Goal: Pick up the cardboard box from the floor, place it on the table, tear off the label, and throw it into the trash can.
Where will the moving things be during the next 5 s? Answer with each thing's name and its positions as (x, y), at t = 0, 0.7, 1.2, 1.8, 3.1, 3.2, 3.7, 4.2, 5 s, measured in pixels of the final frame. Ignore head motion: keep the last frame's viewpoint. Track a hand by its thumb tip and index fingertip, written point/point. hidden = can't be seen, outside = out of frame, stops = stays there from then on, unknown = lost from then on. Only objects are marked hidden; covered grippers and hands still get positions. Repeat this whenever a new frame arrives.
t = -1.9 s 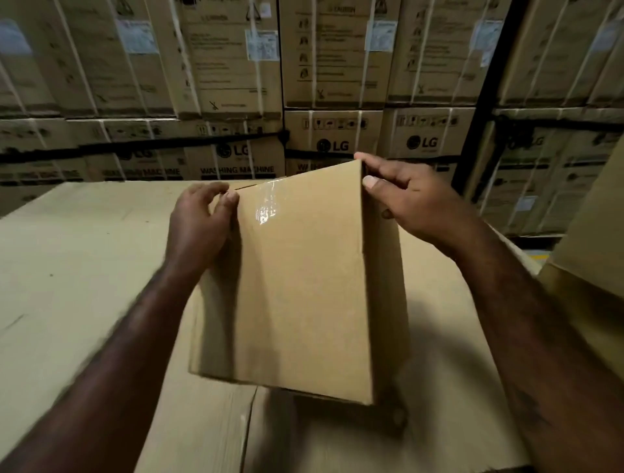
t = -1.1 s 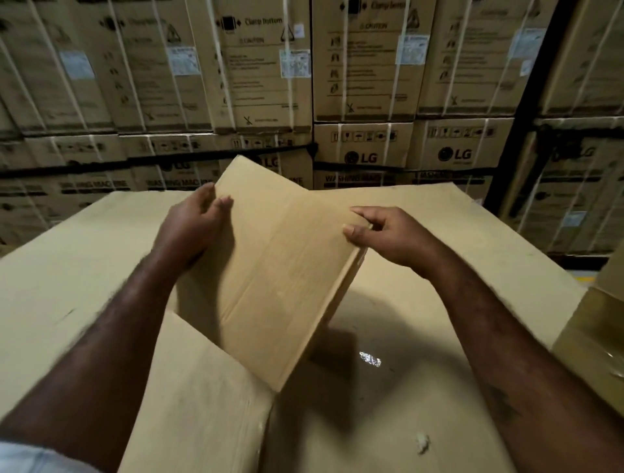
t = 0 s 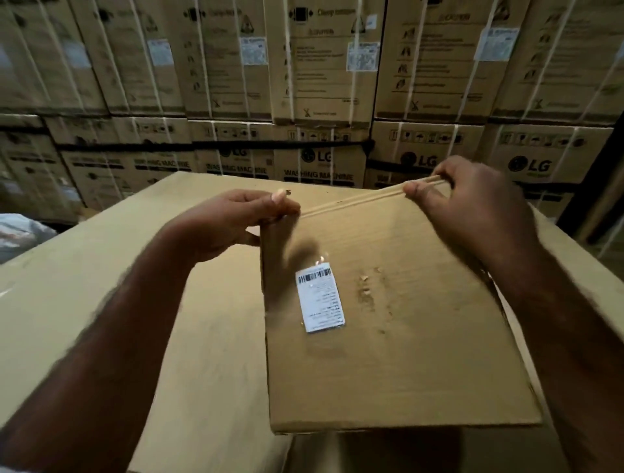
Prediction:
small cardboard box: (390, 317) (451, 328) (457, 330) (462, 342) (469, 359) (469, 358) (464, 347) (452, 346) (467, 337)
white barcode label: (320, 297) (420, 308) (420, 308) (420, 308) (420, 308) (420, 308) (420, 308) (416, 336) (459, 342)
left hand: (288, 188)/(299, 213) (360, 235)/(373, 224) (359, 246)/(376, 231) (368, 258)/(384, 242) (356, 267)/(375, 240) (357, 270)/(375, 242) (361, 269)/(376, 243) (361, 262)/(376, 238) (441, 314)/(427, 307)
right hand: (408, 180)/(431, 174) (424, 285)/(437, 268) (412, 284)/(411, 275) (422, 293)/(422, 277) (393, 295)/(412, 271) (404, 296)/(414, 277) (412, 308)/(393, 278) (401, 296)/(396, 282) (429, 294)/(420, 267)

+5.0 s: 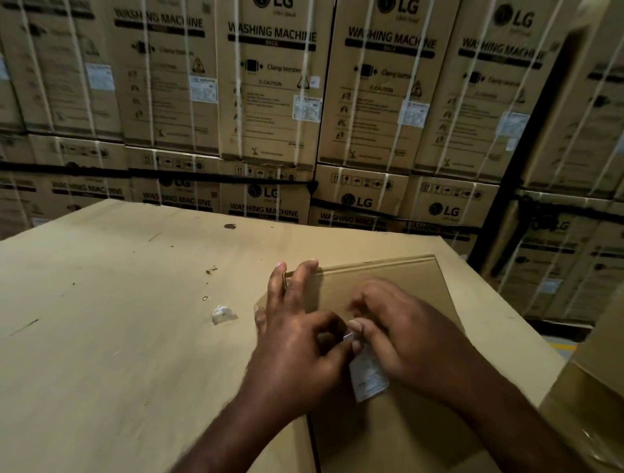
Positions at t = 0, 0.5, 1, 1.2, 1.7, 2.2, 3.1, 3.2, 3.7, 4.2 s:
small cardboard box: (385, 366) (391, 371) (389, 368) (377, 356) (373, 349) (374, 345) (361, 338) (357, 332) (358, 327) (354, 321)
white barcode label: (367, 371) (383, 372) (393, 363) (394, 355) (393, 332) (320, 217) (332, 220) (320, 218) (313, 215) (308, 219)
left hand: (364, 346)/(353, 340) (372, 345)/(362, 350) (382, 344)/(371, 337) (376, 339)/(372, 339) (359, 316)/(356, 314) (305, 214)/(303, 213) (326, 218)/(321, 221) (316, 217)/(310, 218) (311, 215)/(306, 218) (304, 213)/(300, 215)
right hand: (353, 328)/(345, 303) (375, 365)/(382, 309) (371, 371)/(366, 340) (370, 374)/(364, 340) (367, 354)/(365, 348) (342, 358)/(342, 344) (296, 341)/(341, 298) (292, 342)/(336, 299) (309, 324)/(353, 292) (318, 316)/(357, 278)

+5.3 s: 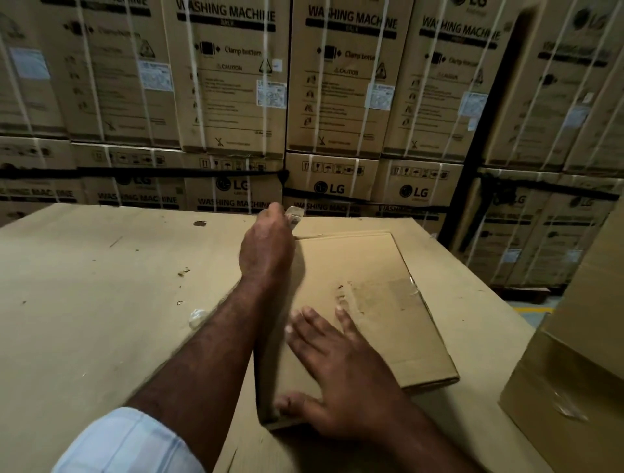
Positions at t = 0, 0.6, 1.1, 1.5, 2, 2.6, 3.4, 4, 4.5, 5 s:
small cardboard box: (349, 322) (366, 296) (389, 300) (429, 304) (460, 303) (447, 306) stops
white barcode label: (293, 215) (301, 213) (330, 287) (374, 305) (399, 295) (441, 321) outside hidden outside outside
left hand: (286, 216)/(281, 217) (294, 214)/(290, 215) (331, 265)/(325, 267) (382, 291)/(377, 292) (410, 284)/(404, 284) (451, 301)/(443, 305) outside outside outside outside
right hand: (276, 393)/(283, 319) (347, 315)/(379, 276) (402, 296)/(406, 263) (436, 299)/(449, 268) (463, 289)/(484, 264) (448, 307)/(459, 297) outside unknown

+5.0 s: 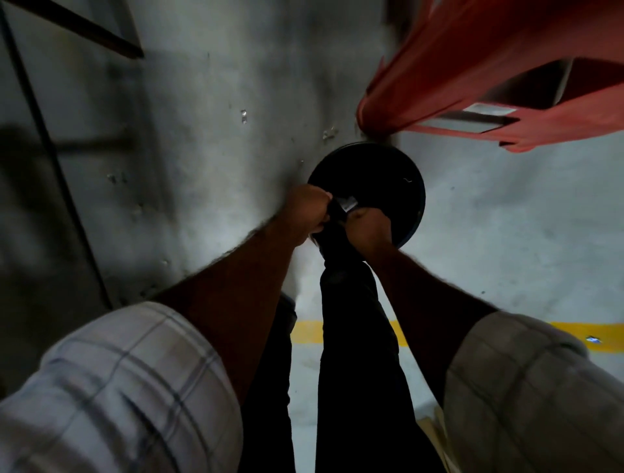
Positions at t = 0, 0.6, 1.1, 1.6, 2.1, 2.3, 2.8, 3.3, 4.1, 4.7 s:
left hand: (325, 202)/(333, 199) (18, 417)/(29, 420) outside outside outside outside outside outside unknown
right hand: (356, 217)/(353, 222) (206, 297)/(252, 309) outside outside outside outside outside outside unknown

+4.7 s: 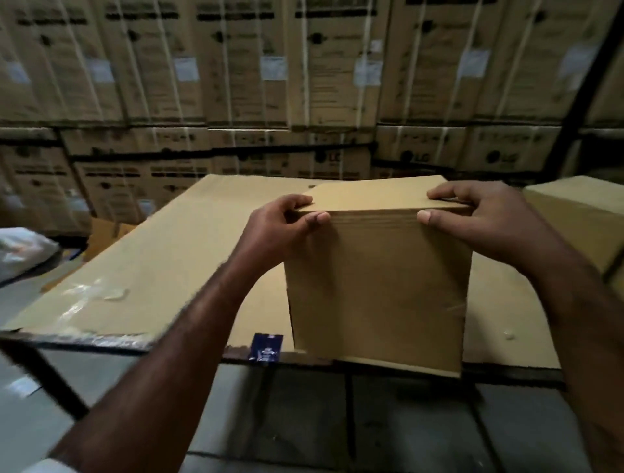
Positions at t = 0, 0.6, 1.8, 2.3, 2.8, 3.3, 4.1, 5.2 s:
small cardboard box: (378, 278) (403, 242) (391, 225) (398, 243) (383, 220) (380, 221) (382, 218) (380, 215)
left hand: (325, 214)/(313, 198) (366, 172)/(355, 166) (365, 181)/(361, 169) (355, 201)/(363, 199) (347, 168)/(352, 162) (345, 168)/(350, 161) (388, 205)/(381, 189) (387, 206)/(375, 189)
right hand: (421, 215)/(426, 191) (416, 158)/(429, 170) (430, 183)/(432, 177) (398, 165)/(397, 158) (390, 170)/(387, 160) (384, 206)/(383, 193) (405, 196)/(395, 186) (390, 200)/(388, 195)

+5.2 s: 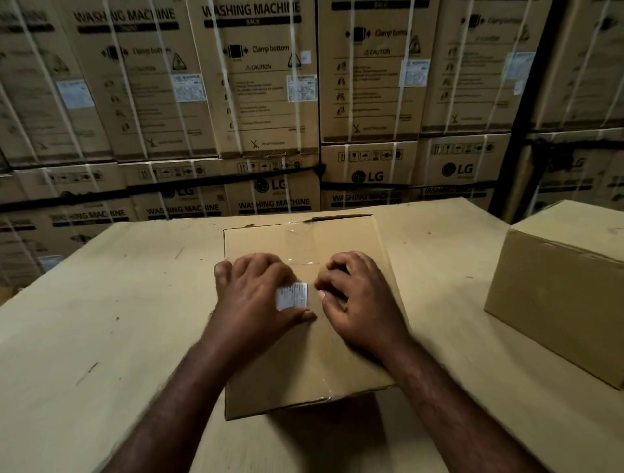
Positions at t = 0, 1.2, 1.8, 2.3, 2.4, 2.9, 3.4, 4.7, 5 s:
small cardboard box: (312, 314) (309, 315) (307, 312) (308, 307) (308, 308) (305, 308) (314, 299) (313, 295) (310, 301)
left hand: (317, 310)/(297, 275) (303, 307)/(281, 272) (286, 260)/(278, 232) (282, 237)/(268, 212) (283, 239)/(268, 215) (281, 236)/(269, 215) (281, 234)/(267, 214) (272, 228)/(256, 216) (270, 235)/(249, 231)
right hand: (324, 294)/(320, 282) (326, 297)/(323, 281) (326, 298)/(322, 282) (324, 289)/(321, 276) (326, 293)/(321, 285) (340, 308)/(330, 288) (315, 289)/(324, 281) (330, 281)/(333, 277) (326, 288)/(332, 285)

